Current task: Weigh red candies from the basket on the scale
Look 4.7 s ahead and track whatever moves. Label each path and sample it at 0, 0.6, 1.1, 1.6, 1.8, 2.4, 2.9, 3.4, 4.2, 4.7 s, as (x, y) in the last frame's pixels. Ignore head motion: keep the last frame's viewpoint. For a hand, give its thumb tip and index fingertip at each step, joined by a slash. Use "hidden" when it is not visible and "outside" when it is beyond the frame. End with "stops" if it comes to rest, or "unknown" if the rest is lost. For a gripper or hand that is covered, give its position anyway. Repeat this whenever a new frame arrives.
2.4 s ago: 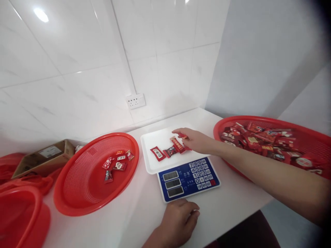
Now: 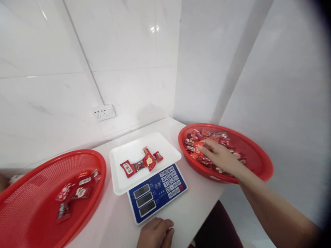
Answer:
red candy with white label: (127, 168) (127, 168) (126, 169) (133, 160) (133, 160) (133, 160) (133, 160) (133, 160) (133, 160) hidden
small orange-red candy: (200, 146) (138, 154) (138, 154) (138, 154) (138, 154) (138, 154) (138, 154) (138, 154) (138, 154) hidden
red candy with white dots: hidden hidden hidden hidden hidden hidden hidden (214, 158) (198, 144) (146, 148)
left hand: (171, 229)/(173, 227) (168, 229)/(172, 226) (167, 229)/(172, 226) (168, 230)/(173, 225) (169, 231)/(173, 228) (172, 238)/(173, 244) (172, 228)/(174, 234) (210, 162)/(211, 157) (200, 145)/(195, 146) (149, 150)/(147, 146)
right hand: (198, 147)/(202, 151) (151, 163)/(144, 156) (126, 183)/(123, 173) (143, 161)/(143, 152) (144, 162)/(144, 150) (168, 221)/(173, 233) (167, 223)/(170, 232) (170, 223)/(165, 230) (171, 219)/(169, 228) (170, 221)/(168, 230)

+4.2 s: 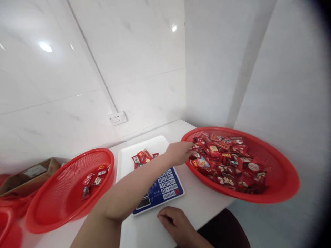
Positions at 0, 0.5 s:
red candy with white dots: (194, 149) (146, 150)
left hand: (195, 151)/(192, 151) (148, 152)/(148, 148)

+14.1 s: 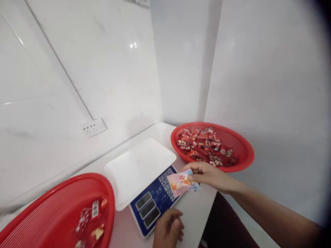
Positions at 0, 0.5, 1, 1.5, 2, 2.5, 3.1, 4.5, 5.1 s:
pastel pink snack packet: (183, 183) (178, 215) (178, 214) (172, 202) (152, 170) (151, 171) (153, 171) (159, 178) (153, 171)
left hand: (178, 219)/(182, 216) (173, 211)/(177, 219) (173, 212)/(178, 219) (167, 203)/(171, 205) (147, 174)/(141, 162) (149, 178)/(143, 164) (151, 177)/(144, 164) (151, 178)/(154, 179) (139, 175)/(133, 167)
right hand: (186, 179)/(181, 177) (178, 210)/(182, 218) (178, 210)/(181, 218) (174, 197)/(176, 206) (158, 166)/(156, 169) (155, 168)/(153, 169) (157, 169)/(155, 161) (160, 177)/(162, 180) (159, 170)/(157, 169)

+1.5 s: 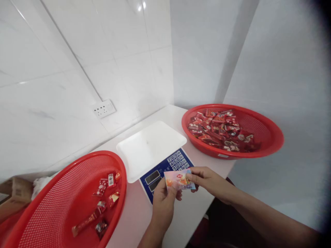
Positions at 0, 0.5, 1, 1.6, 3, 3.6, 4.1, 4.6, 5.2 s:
pastel pink snack packet: (179, 180) (160, 150) (160, 152) (162, 152) (168, 159) (161, 152) (149, 146) stops
left hand: (175, 180)/(179, 182) (156, 153)/(150, 142) (158, 157)/(152, 144) (160, 157)/(153, 145) (161, 157)/(164, 158) (148, 154)/(143, 146) (115, 156)/(111, 149) (122, 152)/(119, 147) (122, 152)/(121, 146)
right hand: (183, 176)/(185, 184) (168, 146)/(166, 150) (165, 149)/(162, 150) (166, 149)/(164, 142) (170, 158)/(171, 161) (168, 151)/(166, 149) (195, 137)/(188, 127) (218, 135)/(215, 134) (217, 117)/(214, 115)

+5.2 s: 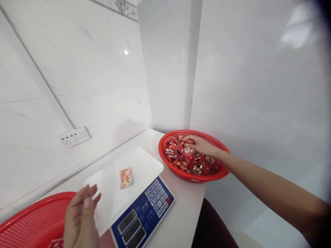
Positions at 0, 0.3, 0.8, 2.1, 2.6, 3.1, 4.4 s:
red stick candy: hidden (156, 152) (134, 175) (128, 175) (126, 205) (129, 207) (134, 170)
square red candy with round emblem: hidden (159, 165) (146, 175) stops
left hand: (88, 196)/(88, 187) (92, 198)/(95, 187) (91, 201)/(93, 190) (105, 196)/(105, 187) (114, 194)/(118, 196) (114, 192)/(118, 197) (102, 193)/(103, 188)
right hand: (186, 144)/(184, 142) (154, 158)/(153, 153) (142, 169)/(140, 166) (130, 178)/(128, 176) (125, 212)/(126, 210) (135, 214)/(140, 218) (173, 165)/(169, 157)

